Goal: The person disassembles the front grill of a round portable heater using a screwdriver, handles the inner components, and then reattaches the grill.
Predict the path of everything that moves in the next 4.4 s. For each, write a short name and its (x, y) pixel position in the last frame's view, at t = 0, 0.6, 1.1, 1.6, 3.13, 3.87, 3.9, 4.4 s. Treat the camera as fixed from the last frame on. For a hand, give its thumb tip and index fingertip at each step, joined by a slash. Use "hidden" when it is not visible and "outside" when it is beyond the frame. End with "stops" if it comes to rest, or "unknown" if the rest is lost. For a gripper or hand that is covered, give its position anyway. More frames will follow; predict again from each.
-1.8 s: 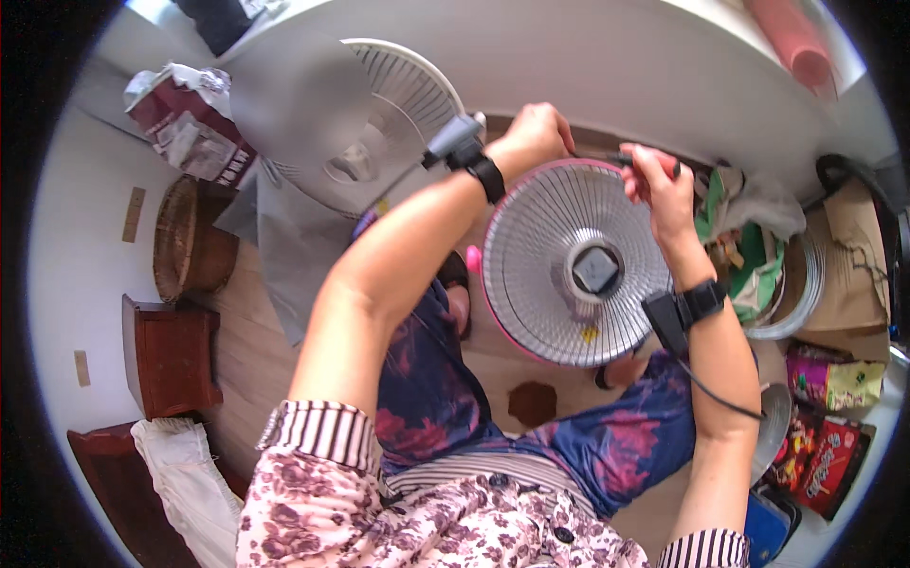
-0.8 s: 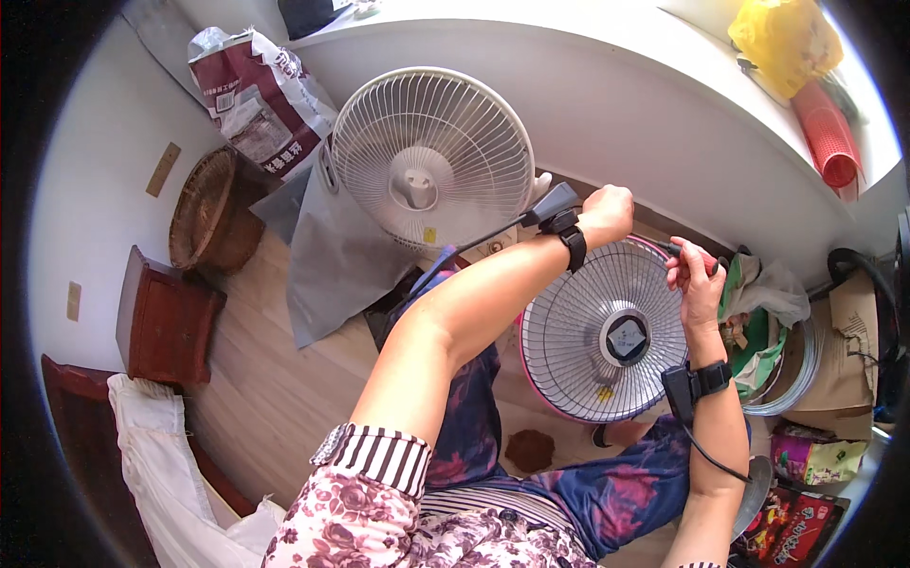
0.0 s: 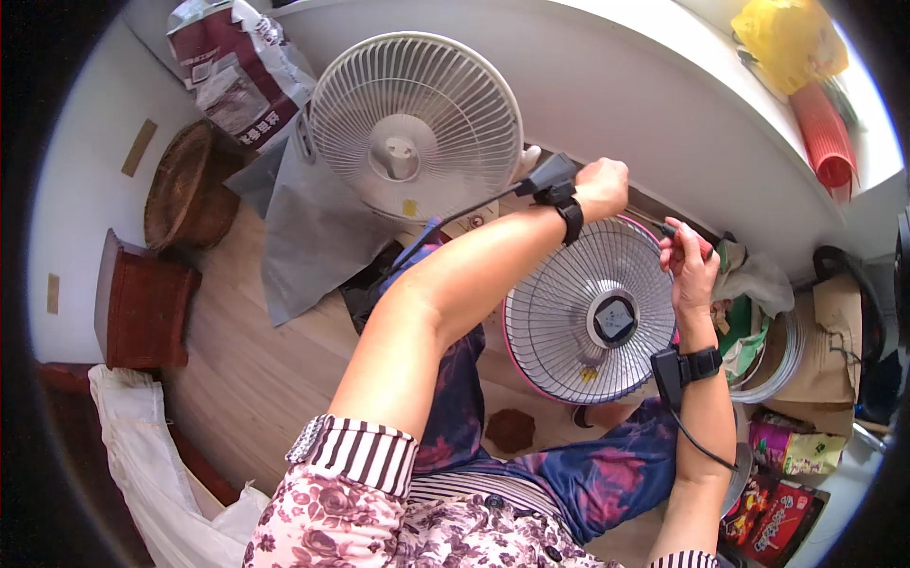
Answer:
left hand: (610, 190)/(611, 186) (603, 193)/(612, 190) (612, 190)/(615, 184) (614, 185)/(616, 178) (611, 184)/(618, 176) (612, 199)/(619, 193) (613, 199)/(620, 195) (614, 202)/(619, 202)

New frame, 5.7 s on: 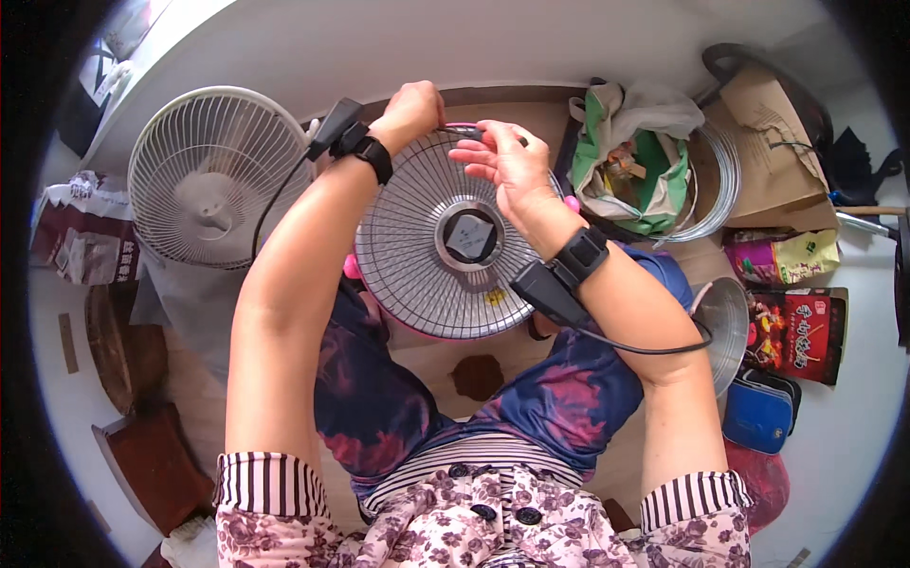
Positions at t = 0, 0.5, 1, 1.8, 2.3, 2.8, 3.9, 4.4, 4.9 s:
red and black screwdriver: (478, 133) (480, 137) (479, 132) (475, 146) (464, 149) (461, 152) stops
right hand: (490, 119)/(484, 128) (491, 117)/(481, 125) (489, 110)/(481, 122) (481, 128)/(471, 134) (465, 141)/(463, 134) (461, 147)/(459, 140) (458, 151)/(455, 142) (453, 158)/(448, 148) (453, 157)/(449, 146)

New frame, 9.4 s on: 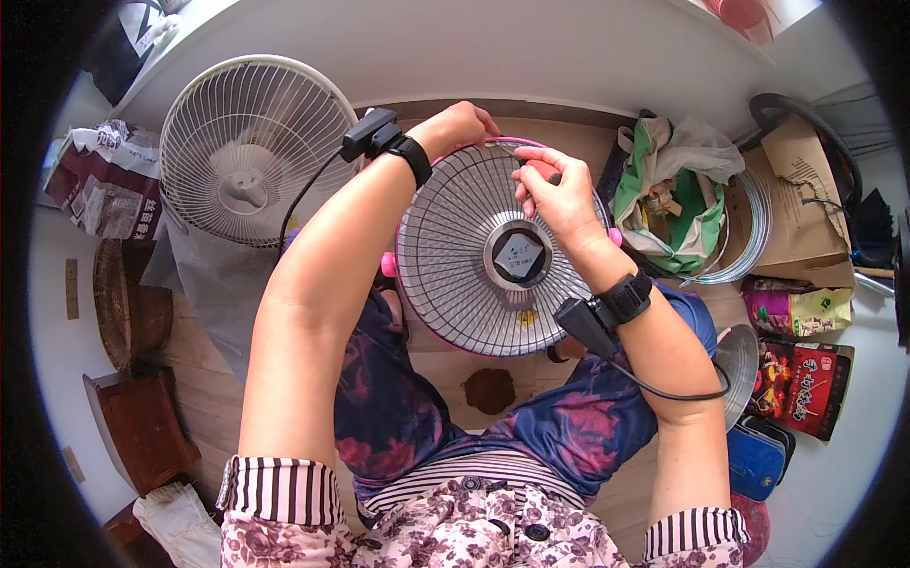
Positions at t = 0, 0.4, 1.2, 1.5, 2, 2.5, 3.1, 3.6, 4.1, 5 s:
left hand: (484, 141)/(497, 133) (483, 138)/(494, 130) (481, 141)/(495, 133) (487, 135)/(495, 129) (491, 132)/(487, 123) stops
right hand: (523, 167)/(515, 154) (521, 165)/(513, 150) (529, 157)/(521, 143) (524, 162)/(517, 147) (519, 161)/(514, 147) (521, 164)/(514, 148) (523, 161)/(517, 148) (516, 169)/(510, 156) (515, 176)/(510, 162) (514, 187)/(509, 168)

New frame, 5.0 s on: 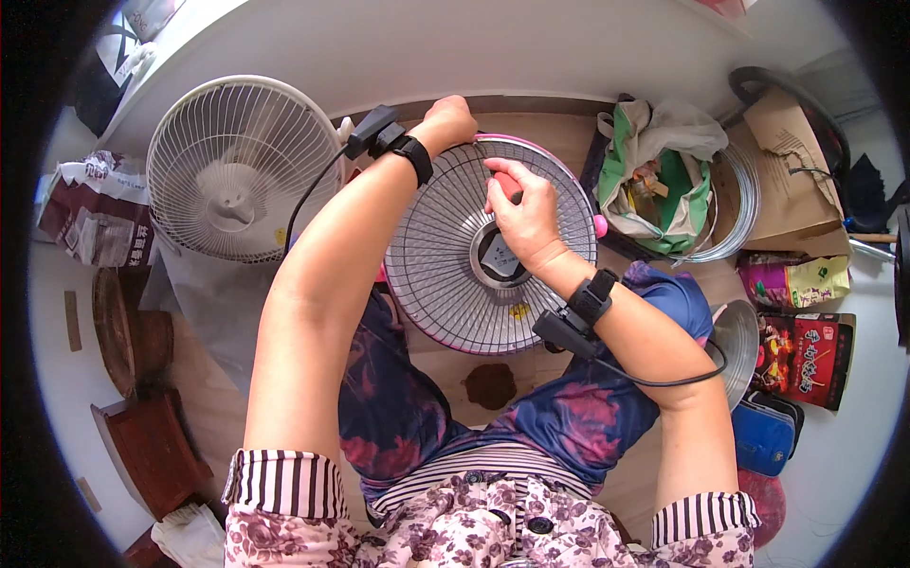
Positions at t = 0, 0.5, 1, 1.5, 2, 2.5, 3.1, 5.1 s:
red and black screwdriver: (493, 172) (474, 157) (495, 165) (499, 148) (493, 138) (502, 139) (507, 141) (513, 142)
left hand: (472, 133)/(457, 118) (450, 114)/(440, 110) (464, 125)/(459, 119) (464, 100)/(458, 97) (465, 67)/(465, 72) (471, 75)/(472, 65) (469, 64)/(477, 60) (466, 54)/(474, 60)
right hand: (491, 180)/(485, 162) (472, 161)/(468, 147) (491, 171)/(482, 163) (495, 166)/(488, 149) (492, 176)/(482, 147) (507, 171)/(496, 155) (506, 159)/(519, 145) (507, 154)/(517, 139)

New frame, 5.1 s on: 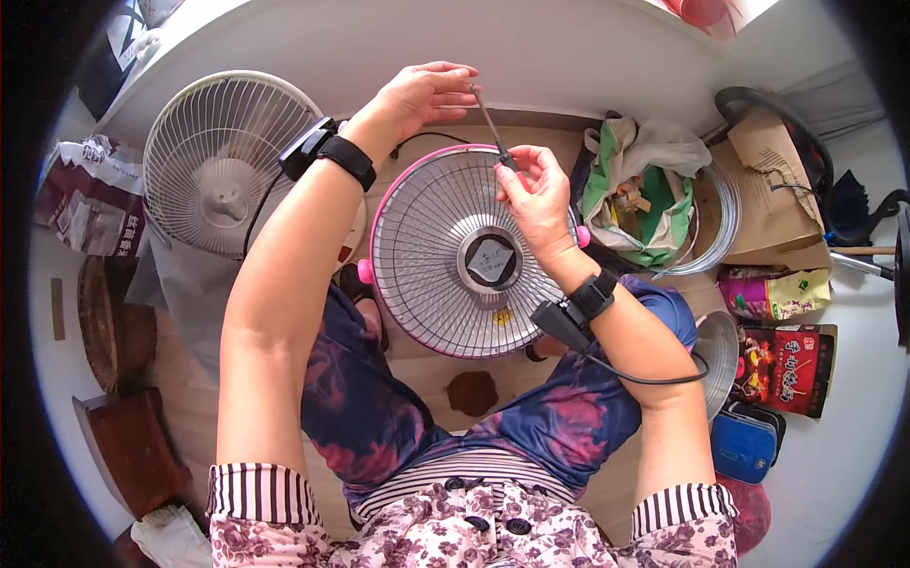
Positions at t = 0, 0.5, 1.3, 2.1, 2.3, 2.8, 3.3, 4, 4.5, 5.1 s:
red and black screwdriver: (505, 155) (522, 161) (524, 169) (549, 165) (561, 167) (564, 154) stops
small metal screw: (475, 88) (488, 93) (491, 104) (521, 95) (533, 94) (538, 86) stops
left hand: (465, 67)/(472, 73) (452, 174)/(434, 147) (436, 170)/(432, 159) (441, 169)/(438, 145) (477, 271)/(497, 232) (468, 249)/(490, 206) (430, 256)/(469, 201) (432, 278)/(480, 209) (434, 274)/(487, 210) (421, 238)/(476, 199)
right hand: (499, 166)/(508, 152) (518, 176)/(528, 161) (524, 188)/(532, 172) (544, 182)/(553, 167) (555, 179)/(564, 164) (561, 165)/(568, 150) stops

